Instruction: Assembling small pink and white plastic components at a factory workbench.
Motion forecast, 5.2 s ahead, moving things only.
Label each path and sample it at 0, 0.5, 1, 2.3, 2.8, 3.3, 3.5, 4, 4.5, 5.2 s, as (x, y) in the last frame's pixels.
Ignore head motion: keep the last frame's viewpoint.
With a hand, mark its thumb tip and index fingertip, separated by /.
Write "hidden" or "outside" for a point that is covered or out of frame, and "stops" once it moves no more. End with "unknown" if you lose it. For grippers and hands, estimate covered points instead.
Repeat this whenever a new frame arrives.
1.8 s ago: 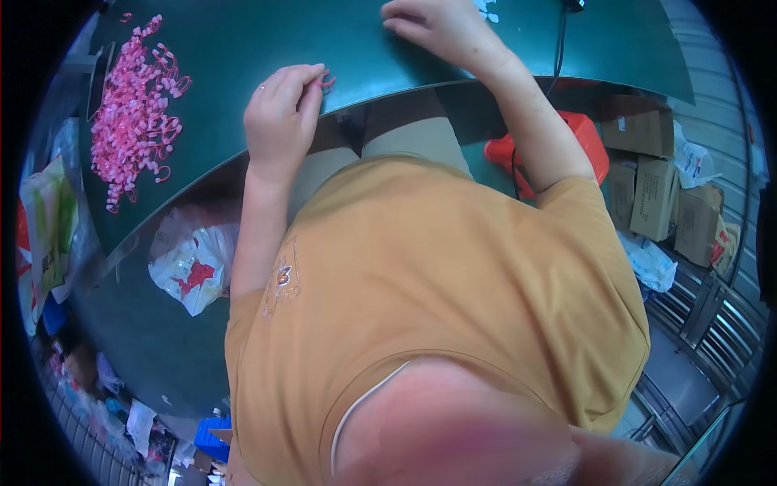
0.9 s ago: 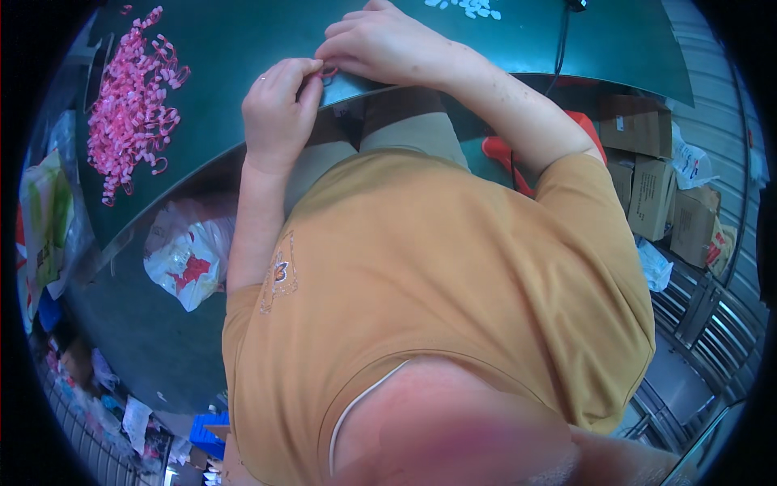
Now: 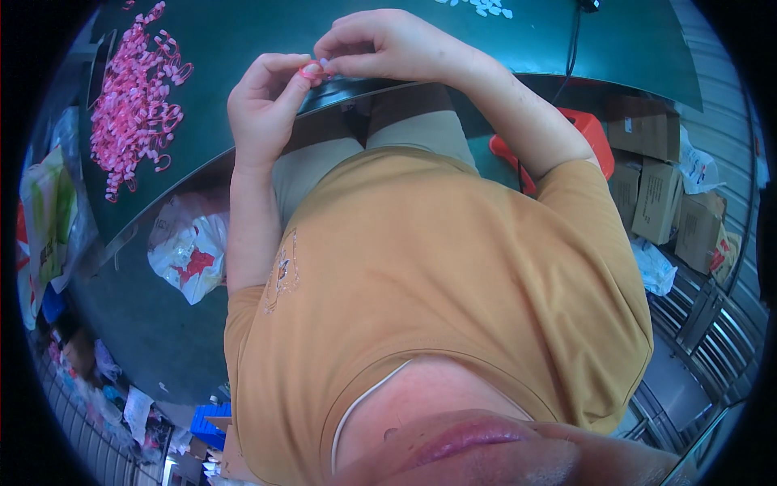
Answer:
pink elastic loop: (311, 72) (315, 73) (323, 71) (337, 76) (343, 72) (345, 70) (344, 71) (342, 70) (339, 70) (336, 71)
small white plastic piece: (323, 63) hidden hidden (336, 68) stops
left hand: (308, 71)/(307, 59) (313, 71)/(313, 61) (317, 72)/(317, 62) (324, 80)/(324, 74) (327, 79)/(327, 77) (327, 77)/(328, 75) (327, 79)/(327, 77) (326, 78)/(326, 76) (321, 76)/(324, 71) (324, 74)/(328, 67)
right hand: (330, 71)/(320, 62) (332, 72)/(325, 62) (337, 67)/(328, 61) (357, 77)/(346, 73) (466, 3)/outside (462, 3)/(466, 2) (462, 2)/(465, 1) (461, 2)/outside (403, 44)/(400, 38) (350, 65)/(340, 58)

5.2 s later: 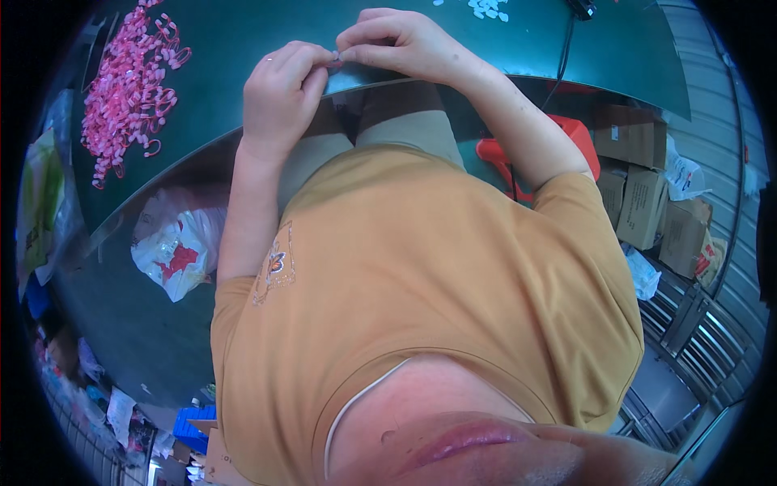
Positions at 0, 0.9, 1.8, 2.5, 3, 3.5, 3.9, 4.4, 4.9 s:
pink elastic loop: (334, 63) (333, 65) (334, 68) (321, 60) (260, 49) hidden hidden hidden hidden
small white plastic piece: (335, 56) hidden hidden (324, 57) (267, 46) hidden hidden hidden hidden
left hand: (322, 65)/(327, 58) (320, 67)/(324, 61) (321, 67)/(326, 62) (309, 63)/(310, 57) (249, 51)/(247, 39) (115, 75)/(126, 56) outside outside (284, 2)/outside
right hand: (349, 58)/(339, 51) (347, 68)/(335, 59) (351, 70)/(338, 67) (347, 70)/(331, 58) (338, 70)/(334, 64) (344, 77)/(340, 71) (341, 83)/(338, 76) (340, 71)/(333, 66) (377, 26)/(370, 16)

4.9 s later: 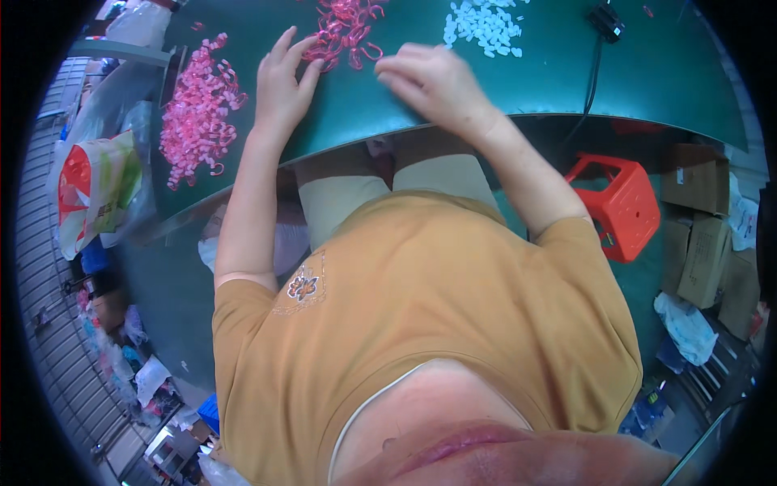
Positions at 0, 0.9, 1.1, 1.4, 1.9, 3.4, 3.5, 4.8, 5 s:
pink elastic loop: hidden (383, 95) (382, 103) (388, 97) (389, 88) (373, 107) stops
left hand: (319, 57)/(316, 37) (371, 110)/(382, 101) (378, 117)/(379, 104) (382, 103)/(383, 90) (379, 98)/(387, 86) (362, 105)/(365, 98) stops
right hand: (385, 79)/(379, 70) (408, 105)/(391, 88) (400, 108)/(392, 100) (403, 100)/(397, 93) (401, 97)/(399, 89) (472, 56)/(470, 49) (465, 65)/(463, 58) (382, 100)/(381, 98) (383, 105)/(380, 102)

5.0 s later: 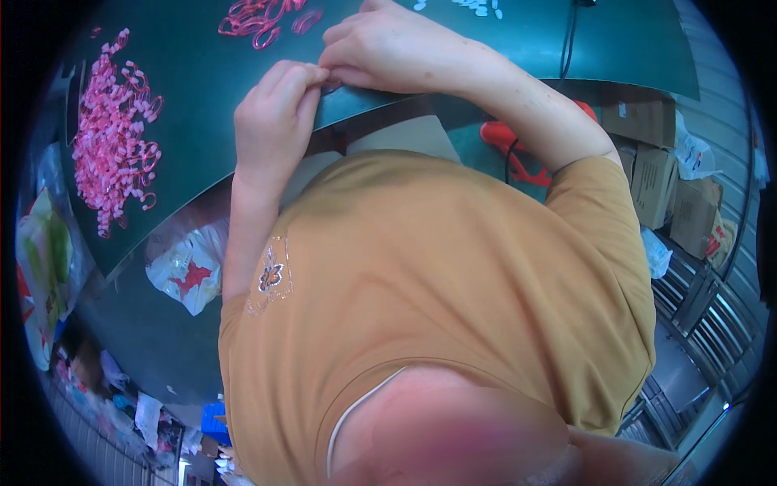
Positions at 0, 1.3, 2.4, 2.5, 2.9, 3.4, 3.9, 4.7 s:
small white plastic piece: hidden hidden (409, 25) (397, 37) (339, 67) (325, 67) (323, 67) (352, 62)
right hand: (340, 78)/(334, 75) (393, 28)/(385, 22) (420, 31)/(418, 22) (406, 39)/(400, 31) (350, 71)/(346, 62) (333, 68)/(326, 60) (333, 73)/(322, 63) (361, 64)/(356, 55)

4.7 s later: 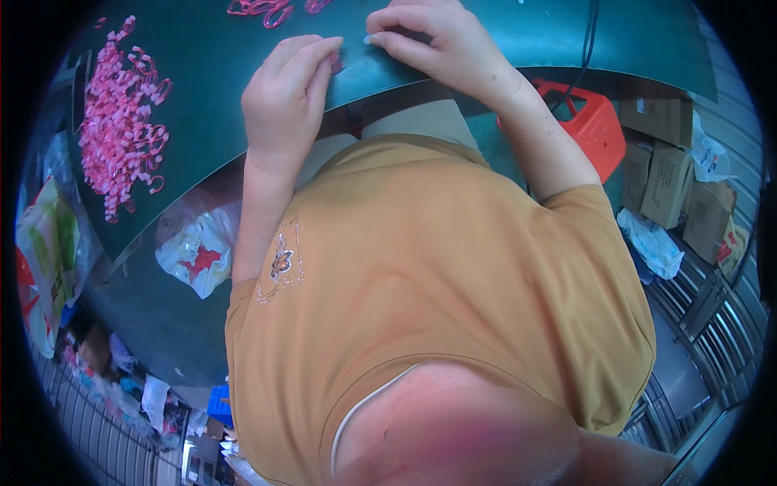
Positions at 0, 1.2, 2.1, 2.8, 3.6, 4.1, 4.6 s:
pink elastic loop: (335, 62) (325, 71) (335, 70) (154, 102) hidden hidden hidden
pink elastic loop: (317, 4) (317, 4) hidden (316, 1) (372, 56) (344, 50) (346, 50)
left hand: (324, 56)/(333, 40) (316, 72)/(316, 67) (325, 72)/(323, 68) (155, 102)/(156, 81) (370, 81)/(375, 60) (341, 61)/(343, 43) (339, 58)/(341, 45)
right hand: (377, 42)/(372, 33) (343, 79)/(343, 74) (350, 77)/(346, 71) outside (381, 47)/(367, 73) outside outside

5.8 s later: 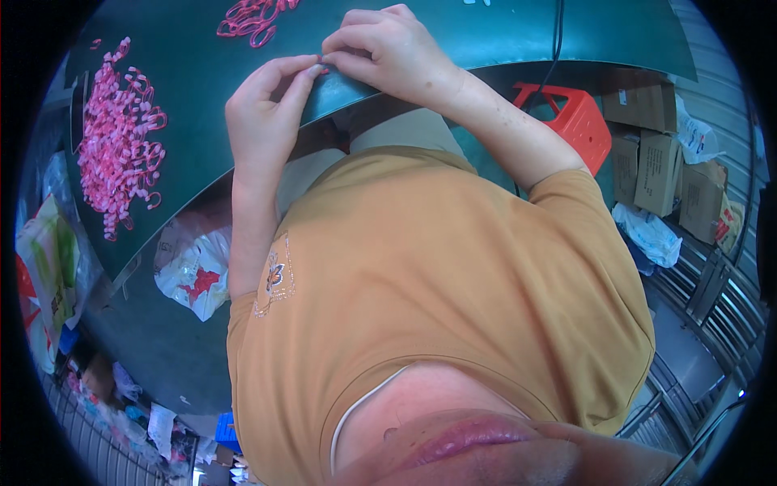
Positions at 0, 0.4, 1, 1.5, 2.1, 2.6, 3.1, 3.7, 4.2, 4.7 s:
right hand: (331, 62)/(330, 57) (325, 64)/(324, 61) (329, 61)/(329, 57) (327, 67)/(328, 63) (330, 72)/(330, 67) outside outside (372, 32)/(369, 23) (382, 29)/(381, 23) (365, 42)/(368, 35)

